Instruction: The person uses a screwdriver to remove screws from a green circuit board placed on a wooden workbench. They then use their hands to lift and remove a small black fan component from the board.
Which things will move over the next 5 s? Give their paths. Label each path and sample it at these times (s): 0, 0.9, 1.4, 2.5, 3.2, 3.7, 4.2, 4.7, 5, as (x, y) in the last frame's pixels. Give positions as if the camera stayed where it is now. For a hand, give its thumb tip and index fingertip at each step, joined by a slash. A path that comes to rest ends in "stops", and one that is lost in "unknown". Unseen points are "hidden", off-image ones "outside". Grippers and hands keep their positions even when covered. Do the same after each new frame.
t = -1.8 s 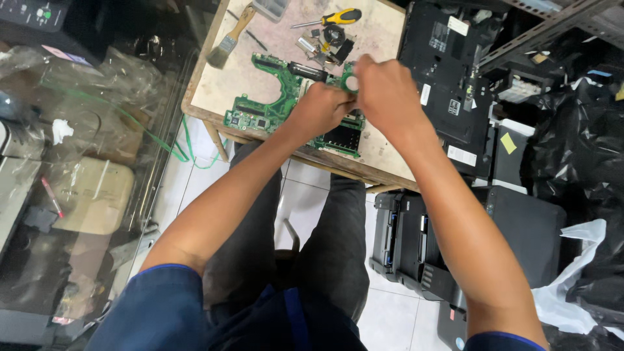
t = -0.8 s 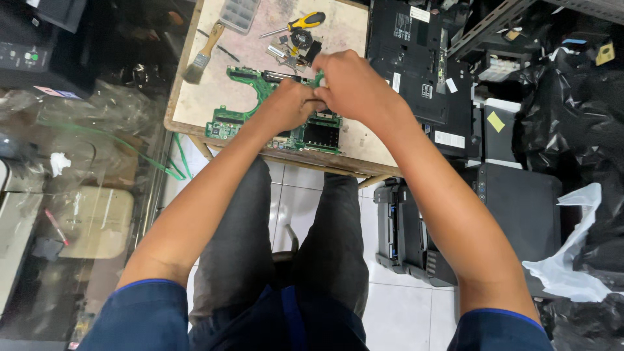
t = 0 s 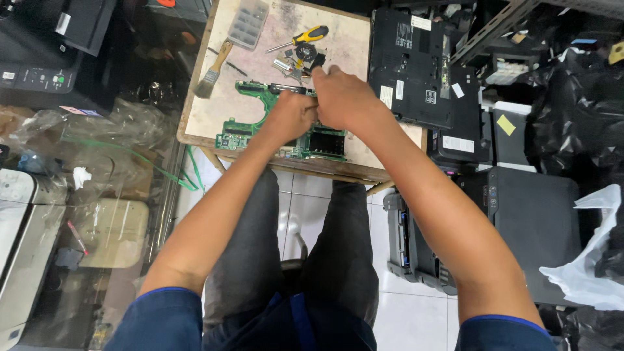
long screwdriver with yellow handle: hidden hidden (308, 110) (316, 116) (317, 112) (318, 108) (378, 81) (431, 137) (448, 151)
left hand: (312, 110)/(312, 118) (312, 116)/(304, 121) (307, 106)/(303, 119) (314, 116)/(316, 124) (315, 115)/(312, 121) (316, 118)/(321, 124) (312, 146)/(311, 122) (351, 141)/(346, 143) (368, 141)/(366, 142)
right hand: (319, 109)/(323, 87) (306, 88)/(321, 95) (314, 96)/(320, 84) (321, 100)/(329, 92) (320, 96)/(325, 89) (315, 99)/(336, 100) (383, 66)/(391, 80) (447, 134)/(444, 135) (466, 150)/(459, 150)

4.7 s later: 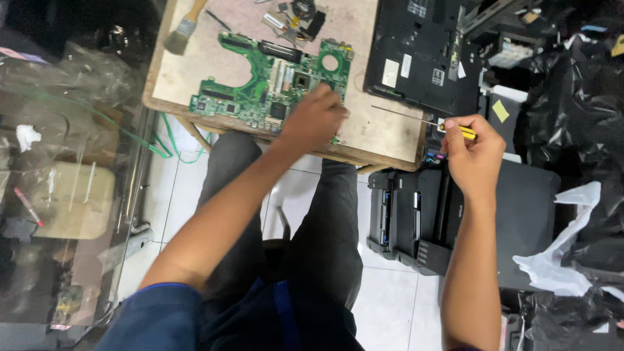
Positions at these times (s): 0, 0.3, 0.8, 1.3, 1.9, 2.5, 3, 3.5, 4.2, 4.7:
long screwdriver with yellow handle: (434, 124) (449, 139) (446, 144) (445, 149) (396, 129) (381, 124) (372, 122) (382, 124) stops
left hand: (344, 119)/(339, 120) (362, 118)/(359, 119) (365, 116)/(365, 117) (361, 115)/(361, 112) (300, 93)/(298, 92) (289, 97)/(291, 89) (293, 101)/(294, 95) (297, 98)/(295, 99) (298, 100)/(295, 101) (303, 103)/(300, 106)
right hand: (452, 122)/(449, 123) (468, 140)/(461, 140) (466, 146)/(458, 144) (466, 151)/(459, 149) (411, 128)/(404, 126) (395, 123)/(388, 121) (385, 123)/(379, 120) (396, 122)/(390, 120) (399, 124)/(391, 123) (399, 123)/(393, 124)

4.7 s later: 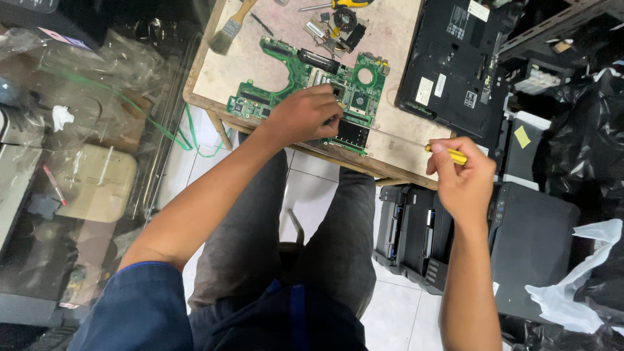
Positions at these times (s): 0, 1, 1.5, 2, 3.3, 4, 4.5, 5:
long screwdriver with yellow handle: (421, 145) (447, 155) (449, 156) (436, 154) (473, 167) (490, 171) (480, 164) (471, 153)
left hand: (339, 114)/(336, 117) (347, 105)/(348, 111) (350, 106)/(348, 113) (352, 117)/(348, 121) (379, 134)/(393, 142) (390, 151)/(388, 144) (380, 118)/(385, 87) (375, 114)/(382, 83)
right hand: (436, 144)/(429, 144) (469, 152)/(459, 158) (471, 153)/(462, 158) (457, 146)/(444, 162) (493, 166)/(487, 173) (512, 170)/(504, 177) (509, 165)/(498, 167) (495, 153)/(486, 156)

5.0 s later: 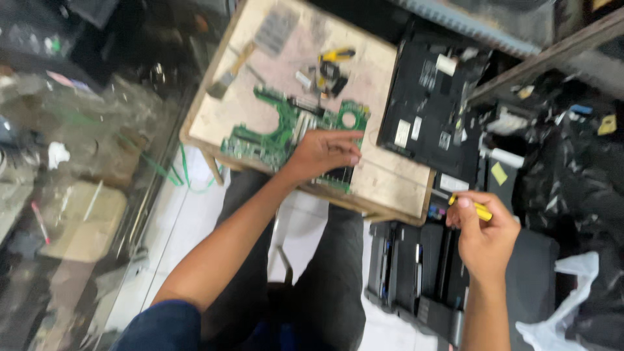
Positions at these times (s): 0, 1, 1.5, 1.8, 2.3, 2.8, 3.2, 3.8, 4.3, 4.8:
long screwdriver with yellow handle: (444, 196) (399, 172) (407, 139) (440, 169) (420, 170) (407, 205) (407, 191) (411, 185) (409, 183) (409, 180)
left hand: (357, 161)/(362, 135) (335, 158)/(340, 154) (328, 164)/(339, 161) (335, 167)/(344, 166) (330, 165)/(341, 147) (335, 175)/(342, 163) (337, 161)/(336, 152) (339, 162)/(343, 147) stops
right hand: (464, 197)/(457, 199) (400, 166)/(405, 174) (394, 134)/(403, 146) (436, 153)/(436, 166) (437, 158)/(425, 164) (422, 200)/(410, 204) (428, 187)/(417, 190) (432, 181)/(420, 183) (431, 178)/(418, 179) (425, 177)/(416, 177)

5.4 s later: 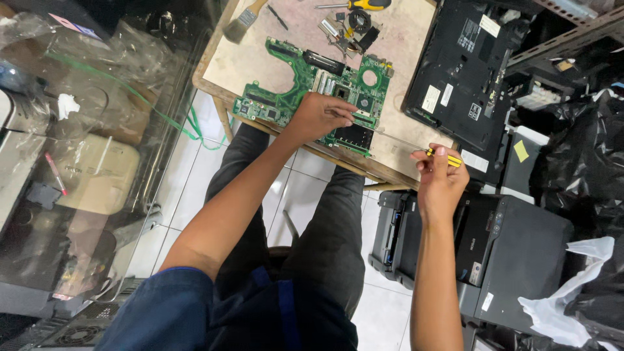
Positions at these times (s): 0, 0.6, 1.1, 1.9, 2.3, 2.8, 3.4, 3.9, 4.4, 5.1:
long screwdriver with yellow handle: (423, 150) (427, 148) (441, 134) (462, 158) (470, 168) (476, 167) (452, 172) (445, 177) (444, 178) (455, 178)
left hand: (350, 124)/(356, 108) (352, 124)/(362, 96) (360, 134)/(369, 125) (391, 127)/(386, 119) (389, 119)/(383, 119) (398, 110)/(399, 108) (387, 159)/(386, 141) (365, 157)/(374, 146) (372, 132)/(371, 137) (371, 147)/(379, 136)
right hand: (442, 148)/(433, 147) (446, 145)/(439, 143) (459, 125)/(450, 129) (479, 156)/(471, 157) (486, 167)/(479, 166) (495, 167)/(485, 165) (468, 173)/(457, 171) (462, 180)/(453, 178) (461, 179)/(452, 177) (473, 181)/(463, 178)

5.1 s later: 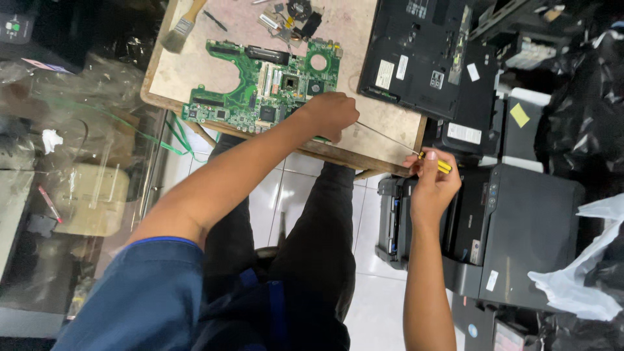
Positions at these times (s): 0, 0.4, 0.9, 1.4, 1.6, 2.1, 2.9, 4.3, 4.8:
long screwdriver with yellow handle: (414, 152) (433, 150) (441, 159) (421, 161) (420, 161) (410, 155) (391, 151) (450, 138) (457, 141)
left hand: (334, 134)/(340, 122) (325, 117)/(325, 110) (305, 123)/(297, 99) (285, 124)/(274, 102) (283, 126)/(269, 104) (282, 124)/(271, 101) (297, 137)/(308, 114) (318, 119)/(328, 110) (305, 120)/(342, 123)
right hand: (433, 152)/(424, 151) (460, 152)/(448, 150) (484, 165)/(470, 161) (461, 168)/(453, 161) (458, 166)/(451, 160) (439, 155)/(437, 154) (410, 141)/(398, 144) (481, 126)/(464, 135) (488, 128)/(470, 139)

